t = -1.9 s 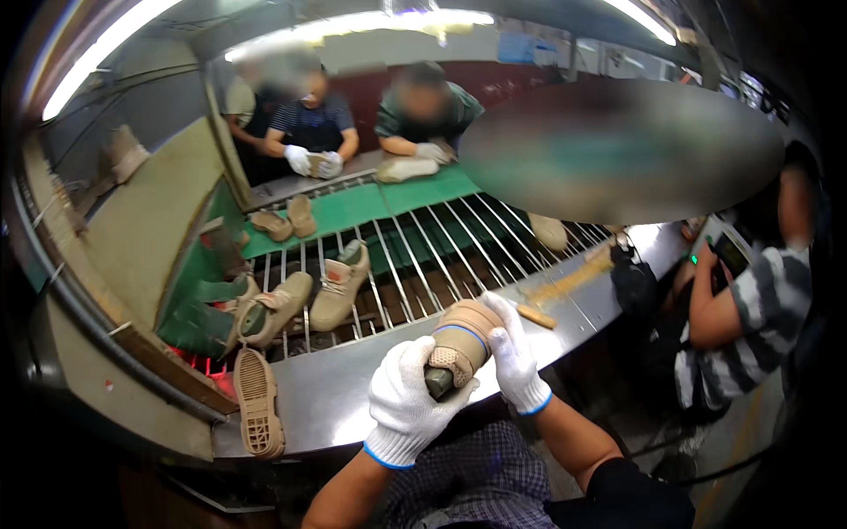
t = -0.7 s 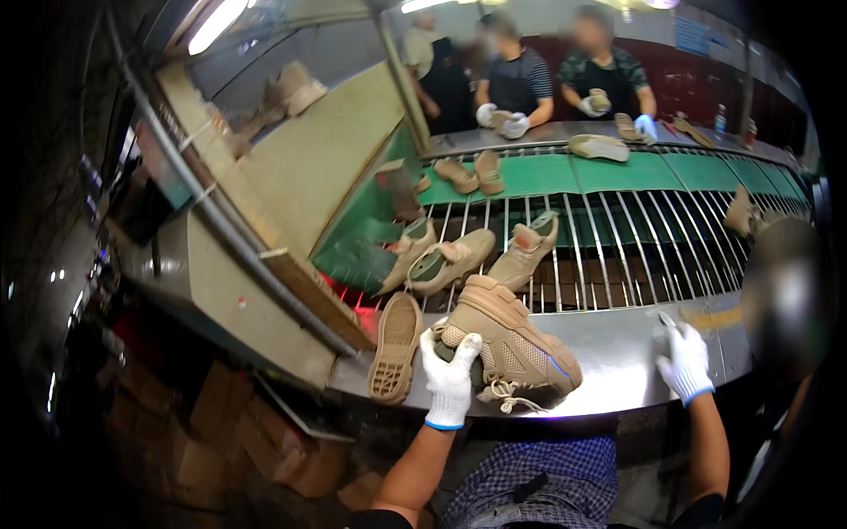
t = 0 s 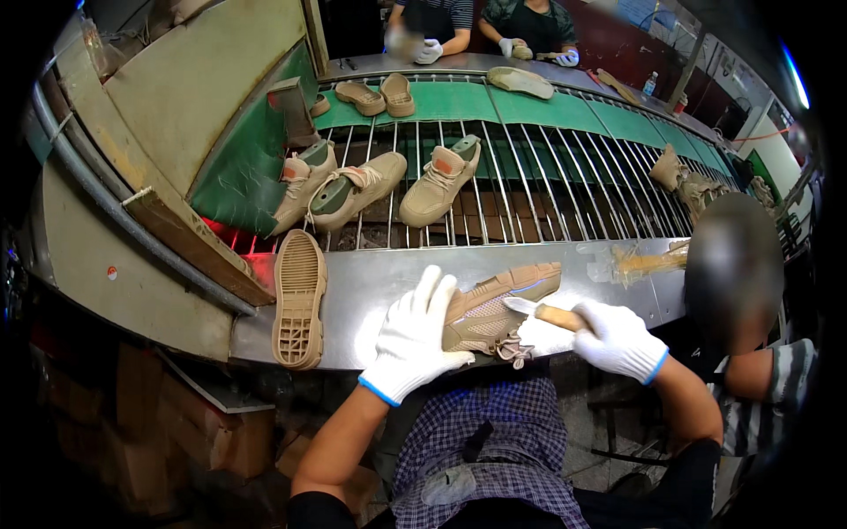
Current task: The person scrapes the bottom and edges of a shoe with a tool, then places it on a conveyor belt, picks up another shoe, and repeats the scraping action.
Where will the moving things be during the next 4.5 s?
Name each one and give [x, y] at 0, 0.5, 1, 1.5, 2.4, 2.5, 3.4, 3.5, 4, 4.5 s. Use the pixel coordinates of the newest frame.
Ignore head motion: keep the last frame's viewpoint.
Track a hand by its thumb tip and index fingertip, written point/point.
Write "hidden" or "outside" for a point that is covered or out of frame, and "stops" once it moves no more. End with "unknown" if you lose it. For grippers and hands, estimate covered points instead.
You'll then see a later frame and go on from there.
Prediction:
beige sneaker with thick tan sole: [496, 312] [492, 300] [484, 293] [497, 286] [492, 278] [482, 288] [483, 285] [457, 283] [463, 307] [457, 307]
knife with wooden handle: [548, 313] [482, 322] [496, 329] [539, 284] [524, 286] [530, 293] [576, 283] [575, 282] [554, 285] [491, 326]
left hand: [464, 357]/[445, 278] [463, 343]/[447, 277] [453, 342]/[438, 277] [474, 337]/[467, 263] [490, 303]/[486, 242] [457, 321]/[435, 247] [512, 284]/[506, 220] [519, 280]/[503, 233] [416, 339]/[395, 271] [433, 302]/[431, 276]
right hand: [580, 335]/[577, 316] [473, 335]/[484, 333] [498, 349]/[515, 336] [538, 297]/[557, 293] [521, 290]/[529, 285] [526, 302]/[535, 295] [564, 291]/[578, 282] [563, 288]/[576, 281] [540, 297]/[543, 286] [484, 342]/[498, 325]

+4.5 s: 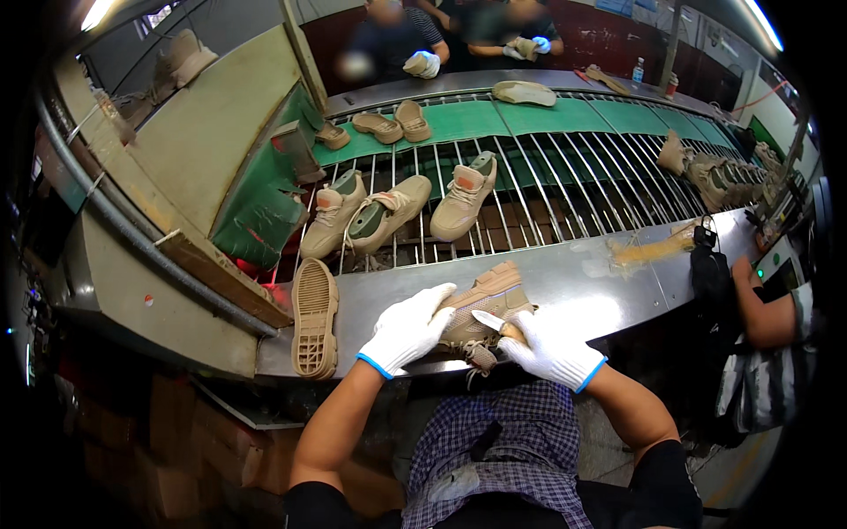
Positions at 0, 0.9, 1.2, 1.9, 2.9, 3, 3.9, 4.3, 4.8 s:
beige sneaker with thick tan sole: [474, 315] [465, 315] [459, 316] [448, 323] [445, 325] [447, 320] [557, 207] [568, 182] [568, 182]
knife with wooden handle: [507, 329] [527, 314] [543, 305] [499, 285] [562, 302] stops
beige sneaker upper on a green last: [463, 197] [463, 197] [463, 197] [463, 197] [463, 197] [463, 197] [463, 197] [465, 196] [482, 197]
left hand: [451, 312]/[448, 288] [507, 329]/[485, 266] [499, 328]/[486, 277] [500, 340]/[476, 292] [449, 376]/[468, 353] [453, 373]/[472, 345] [428, 312]/[423, 294] [415, 316]/[422, 313] [407, 313]/[417, 308]
right hand: [502, 345]/[515, 329] [518, 319]/[517, 327] [526, 323]/[532, 304] [480, 303]/[504, 291] [481, 318]/[488, 314] [462, 299]/[469, 294] [583, 197]/[564, 199] [483, 182]/[492, 165] [487, 185]/[503, 185]

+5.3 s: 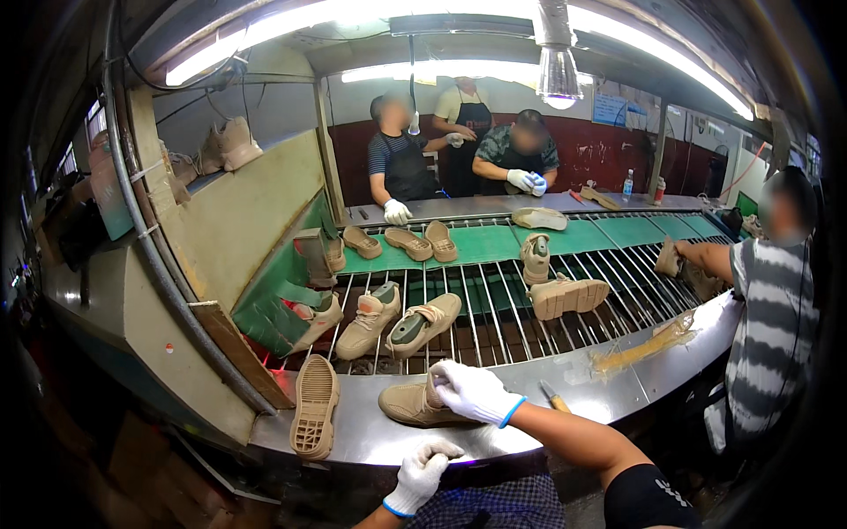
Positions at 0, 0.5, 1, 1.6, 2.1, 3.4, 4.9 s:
beige sneaker upper on a green last: [434, 402] [439, 411] [439, 411] [439, 411] [439, 411] [439, 411] [528, 459]
left hand: [441, 458]/[454, 452] [456, 483]/[465, 484] [361, 508]/[364, 504] [347, 520]/[352, 520] [337, 505]/[343, 503] [401, 526]/[378, 526] [517, 421]/[507, 411]
right hand: [439, 387]/[438, 376] [557, 391]/[559, 378] [498, 435]/[500, 429] [513, 423]/[520, 418] [560, 379]/[561, 373] [553, 415]/[553, 409] [559, 453]/[539, 455]

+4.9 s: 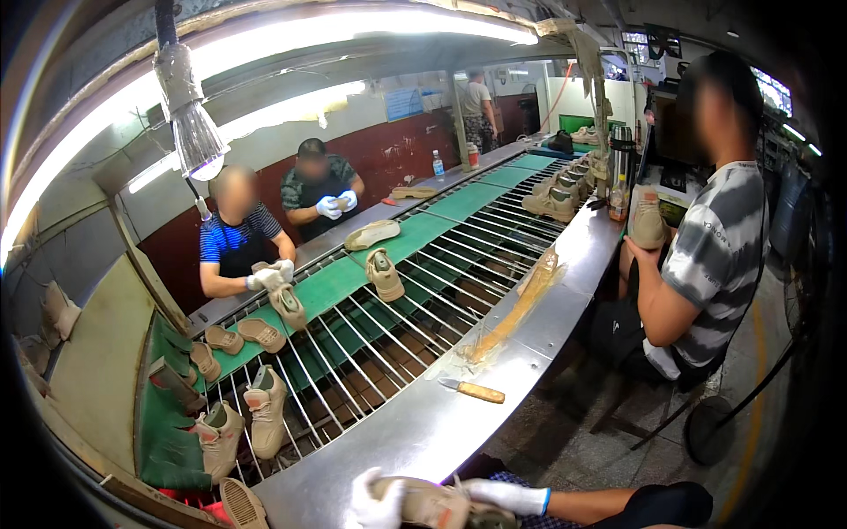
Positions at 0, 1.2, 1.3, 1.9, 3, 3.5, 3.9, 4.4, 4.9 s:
beige sneaker upper on a green last: [434, 507] [469, 517] [469, 517] hidden outside outside outside outside outside
tan rubber sole: [244, 505] outside outside outside [444, 510] [411, 497] [429, 521] [441, 528] outside
left hand: [389, 486]/[377, 480] outside outside [370, 490]/[364, 478] outside/[436, 501] [438, 526]/[398, 481] outside/[434, 496] [459, 528]/[442, 512] outside/[451, 516]
right hand: [460, 490]/[444, 497] [539, 496]/[536, 488] [534, 488]/[530, 480] unknown

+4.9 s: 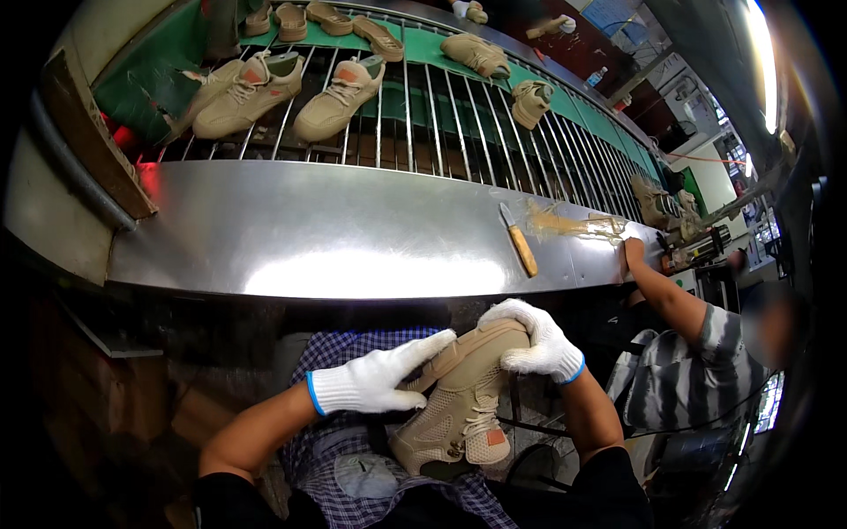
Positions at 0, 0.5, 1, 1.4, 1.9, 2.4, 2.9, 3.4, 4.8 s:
beige sneaker upper on a green last: [461, 403] [451, 407] [434, 382] [378, 379] [378, 377] [378, 375] [360, 374] [356, 375] [354, 389]
tan rubber sole: [466, 349] [468, 348] [414, 321] [399, 325] [394, 318] [394, 310] [380, 317] [390, 343] [384, 331]
left hand: [428, 399]/[450, 329] [427, 378]/[462, 327] [397, 406]/[367, 302] [357, 268]/[374, 277] [357, 263]/[373, 277] [359, 246]/[374, 266] [340, 254]/[358, 277] [344, 250]/[354, 268] [368, 266]/[361, 282]
right hand: [495, 369]/[482, 321] [498, 363]/[481, 320] [444, 316]/[424, 284] [411, 373]/[417, 311] [409, 345]/[411, 309] [410, 349]/[415, 304] [403, 344]/[405, 310] [365, 304]/[364, 275] [380, 388]/[375, 335]

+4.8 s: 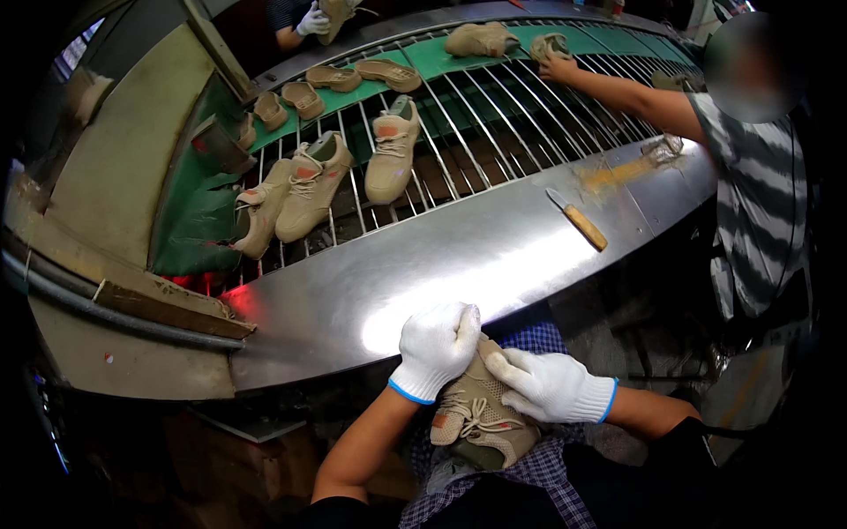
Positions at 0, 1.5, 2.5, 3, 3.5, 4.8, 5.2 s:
knife with wooden handle: [578, 221] [578, 221] [578, 221] [578, 221] [522, 213] [463, 255] [467, 208]
beige sneaker upper on a green last: [483, 407] [485, 369] [497, 353] [501, 363] [438, 309] [436, 259] [434, 258]
tan rubber sole: [495, 352] [496, 399] [512, 385] [517, 390] [411, 273] [428, 224] [419, 228]
left hand: [464, 306]/[464, 318] [475, 305]/[486, 335] [513, 412]/[488, 376] [477, 401]/[446, 347] [363, 301]/[344, 280] [434, 310]/[393, 242] [434, 309]/[397, 244]
right hand: [505, 398]/[489, 358] [503, 418]/[503, 357] [514, 414]/[518, 356] [516, 416]/[514, 346] [516, 237]/[509, 211] [460, 278]/[484, 261] [465, 234]/[482, 213]

